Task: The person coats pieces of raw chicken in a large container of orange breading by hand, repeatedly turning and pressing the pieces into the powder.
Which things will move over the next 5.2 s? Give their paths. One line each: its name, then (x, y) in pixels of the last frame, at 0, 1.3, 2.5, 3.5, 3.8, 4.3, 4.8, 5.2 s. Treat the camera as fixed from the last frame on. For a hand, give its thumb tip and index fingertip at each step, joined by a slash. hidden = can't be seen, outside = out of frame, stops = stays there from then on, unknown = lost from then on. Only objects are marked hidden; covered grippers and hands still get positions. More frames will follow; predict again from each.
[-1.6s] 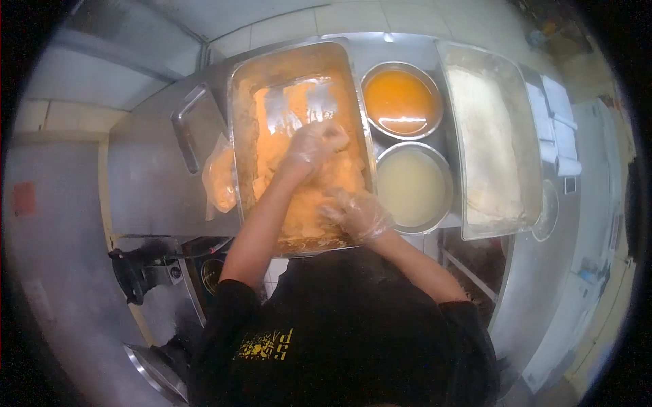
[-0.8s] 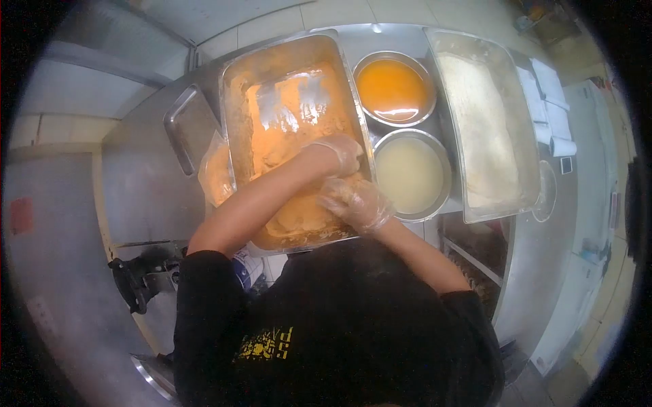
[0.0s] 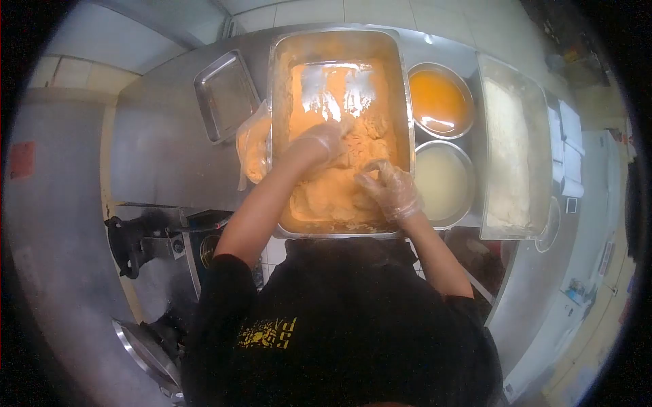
breaded chicken piece: (336, 151) (303, 76) stops
breaded chicken piece: (373, 179) (337, 79) stops
breaded chicken piece: hidden (313, 144) (318, 169) (323, 162) (326, 156) (329, 183) (330, 166) (349, 169)
breaded chicken piece: hidden (376, 153) (363, 163) (367, 174) (368, 176) (368, 177) (375, 175) (374, 174)
left hand: (347, 149)/(344, 133) (332, 144)/(324, 123) (321, 176)/(321, 154) (325, 141)/(323, 146) (352, 149)/(340, 148) (348, 200)/(335, 195) (335, 133)/(317, 133) (358, 176)/(349, 160)
right hand: (359, 178)/(370, 168) (365, 156)/(379, 135) (367, 152)/(363, 147) (361, 182)/(374, 167) (360, 184)/(375, 169) (361, 189)/(369, 174) (371, 176)/(380, 165) (367, 178)/(376, 168)

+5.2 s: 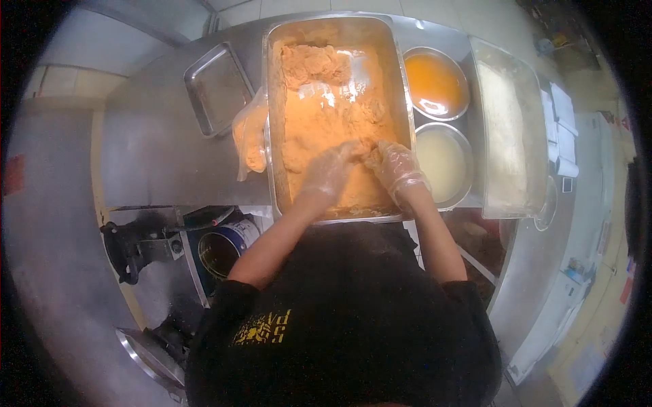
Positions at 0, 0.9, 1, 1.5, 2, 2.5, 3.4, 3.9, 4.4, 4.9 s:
breaded chicken piece: (349, 154) (341, 153) (337, 167) hidden hidden hidden (311, 163) (311, 140) (318, 147) (333, 148)
breaded chicken piece: (376, 158) (375, 158) (375, 158) hidden hidden hidden (350, 169) (351, 165) stops
left hand: (360, 160)/(349, 145) (340, 166)/(346, 156) (343, 182)/(349, 173) (335, 142)/(333, 126) (378, 160)/(381, 144) (347, 155)/(349, 139) (322, 168)/(317, 151) (322, 140)/(309, 122) (329, 157)/(326, 131) (333, 147)/(324, 129)
right hand: (369, 161)/(377, 151) (371, 159)/(380, 153) (373, 159)/(380, 153) (374, 160)/(375, 156) (384, 158)/(388, 159) (379, 155)/(377, 153) (352, 165)/(367, 156) (364, 161)/(378, 166) (363, 159)/(373, 156) (359, 154)/(370, 150)

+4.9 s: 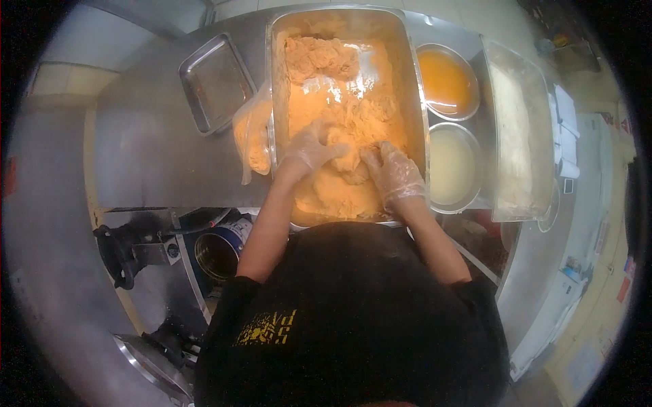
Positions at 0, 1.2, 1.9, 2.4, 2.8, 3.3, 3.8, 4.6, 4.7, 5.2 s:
breaded chicken piece: (341, 148) (349, 143) (382, 108) (383, 102) (345, 124) (344, 135) (336, 46) (332, 60) stops
breaded chicken piece: (365, 165) (362, 168) (369, 163) (367, 163) (366, 163) (393, 149) (383, 52) (367, 58) stops
breaded chicken piece: hidden hidden hidden hidden hidden hidden hidden (308, 161) (306, 167) (332, 153)
left hand: (342, 146)/(332, 127) (363, 143)/(356, 142) (386, 112)/(389, 104) (392, 109)/(392, 98) (355, 130)/(354, 117) (342, 142)/(340, 135) (332, 24)/(325, 22) (327, 162)/(312, 150) (328, 172)/(311, 152) (335, 155)/(323, 132)
right hand: (372, 155)/(382, 151) (368, 161)/(378, 163) (388, 169)/(393, 162) (388, 171)/(391, 164) (382, 167)/(390, 165) (393, 154)/(401, 153) (386, 47)/(393, 45) (373, 163)/(387, 148) (382, 177)/(387, 160) (386, 166)/(387, 143)

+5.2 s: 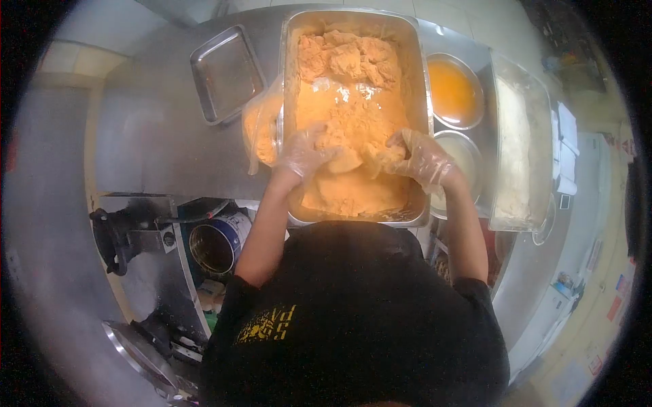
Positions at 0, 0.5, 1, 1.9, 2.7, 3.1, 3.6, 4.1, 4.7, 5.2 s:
breaded chicken piece: (338, 151) (337, 143) (333, 142) (340, 148) (342, 129) (322, 172) (326, 182) (334, 162) (326, 160) (340, 133)
breaded chicken piece: (385, 155) (379, 151) (376, 168) (384, 169) (376, 150) (377, 146) (392, 164) stops
left hand: (342, 153)/(331, 130) (343, 145)/(332, 130) (336, 143)/(328, 125) (347, 152)/(340, 135) (360, 142)/(351, 117) (342, 181)/(328, 153) (347, 200)/(339, 170) (343, 176)/(333, 140) (345, 175)/(334, 146) (371, 127)/(352, 107)
right hand: (390, 167)/(393, 145) (380, 162)/(382, 144) (374, 184)/(378, 166) (388, 164)/(389, 165) (365, 152)/(370, 142) (373, 129)/(379, 134) (386, 151)/(394, 156) (392, 154)/(399, 157) stops

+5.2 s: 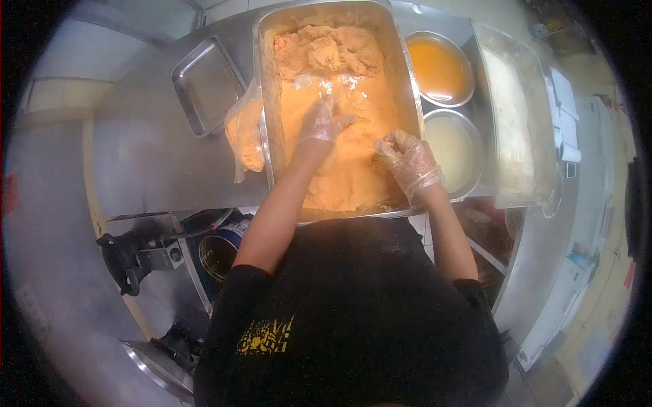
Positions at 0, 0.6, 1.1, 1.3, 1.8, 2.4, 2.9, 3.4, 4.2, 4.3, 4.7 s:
breaded chicken piece: (328, 127) (336, 112) (315, 103) (321, 100) (296, 40) (294, 57) stops
breaded chicken piece: (386, 154) (388, 149) (374, 122) (361, 108) (375, 33) (364, 42) stops
breaded chicken piece: hidden hidden hidden hidden hidden (335, 112) (315, 118) (323, 133) (310, 123) (316, 121) (353, 129)
breaded chicken piece: hidden hidden hidden hidden hidden (354, 106) (362, 121) (359, 106) (351, 112) (351, 111) (374, 160)
left hand: (356, 117)/(335, 99) (353, 112)/(344, 98) (334, 92)/(323, 88) (338, 92)/(329, 86) (306, 32)/(287, 22) (337, 108)/(338, 87) (323, 118)/(319, 111) (322, 133)/(319, 120) (318, 133)/(315, 119) (320, 133)/(318, 117) (363, 138)/(362, 116)
right hand: (378, 146)/(388, 149) (381, 143)/(390, 150) (365, 109)/(378, 116) (360, 96)/(368, 105) (367, 25)/(366, 14) (350, 122)/(366, 108) (350, 132)/(364, 102) (372, 110)/(360, 92) (344, 126)/(354, 118) (341, 125)/(351, 115) (354, 155)/(351, 122)

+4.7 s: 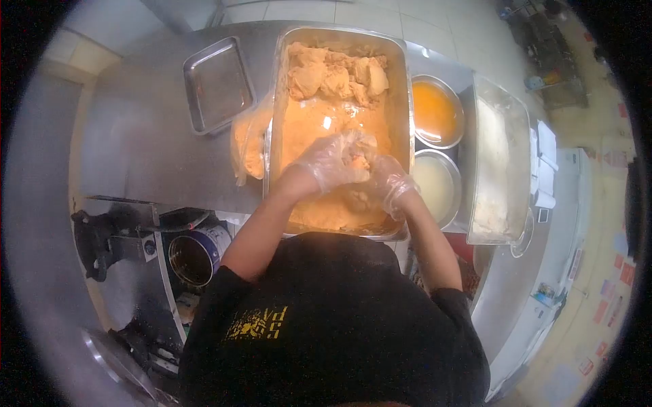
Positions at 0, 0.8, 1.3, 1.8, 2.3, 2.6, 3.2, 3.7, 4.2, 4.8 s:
breaded chicken piece: (356, 156) (329, 138) (325, 153) (320, 164) (314, 125) (317, 145) (331, 135) (329, 176) (336, 181) (350, 197)
breaded chicken piece: (367, 186) (381, 172) (380, 172) (379, 173) (378, 173) (379, 174) (378, 172) (395, 168) stops
left hand: (363, 165)/(365, 145) (339, 153)/(336, 133) (336, 153)/(330, 140) (328, 147)/(316, 145) (329, 123)/(321, 121) (323, 145)/(320, 146) (335, 120)/(325, 117) (365, 173)/(360, 151) (347, 190)/(343, 172) (361, 205)/(353, 195)
right hand: (350, 179)/(352, 148) (379, 176)/(388, 161) (377, 178)/(386, 163) (376, 177)/(385, 162) (377, 178)/(384, 164) (377, 178)/(385, 165) (377, 178)/(384, 165) (394, 167)/(405, 155) stops

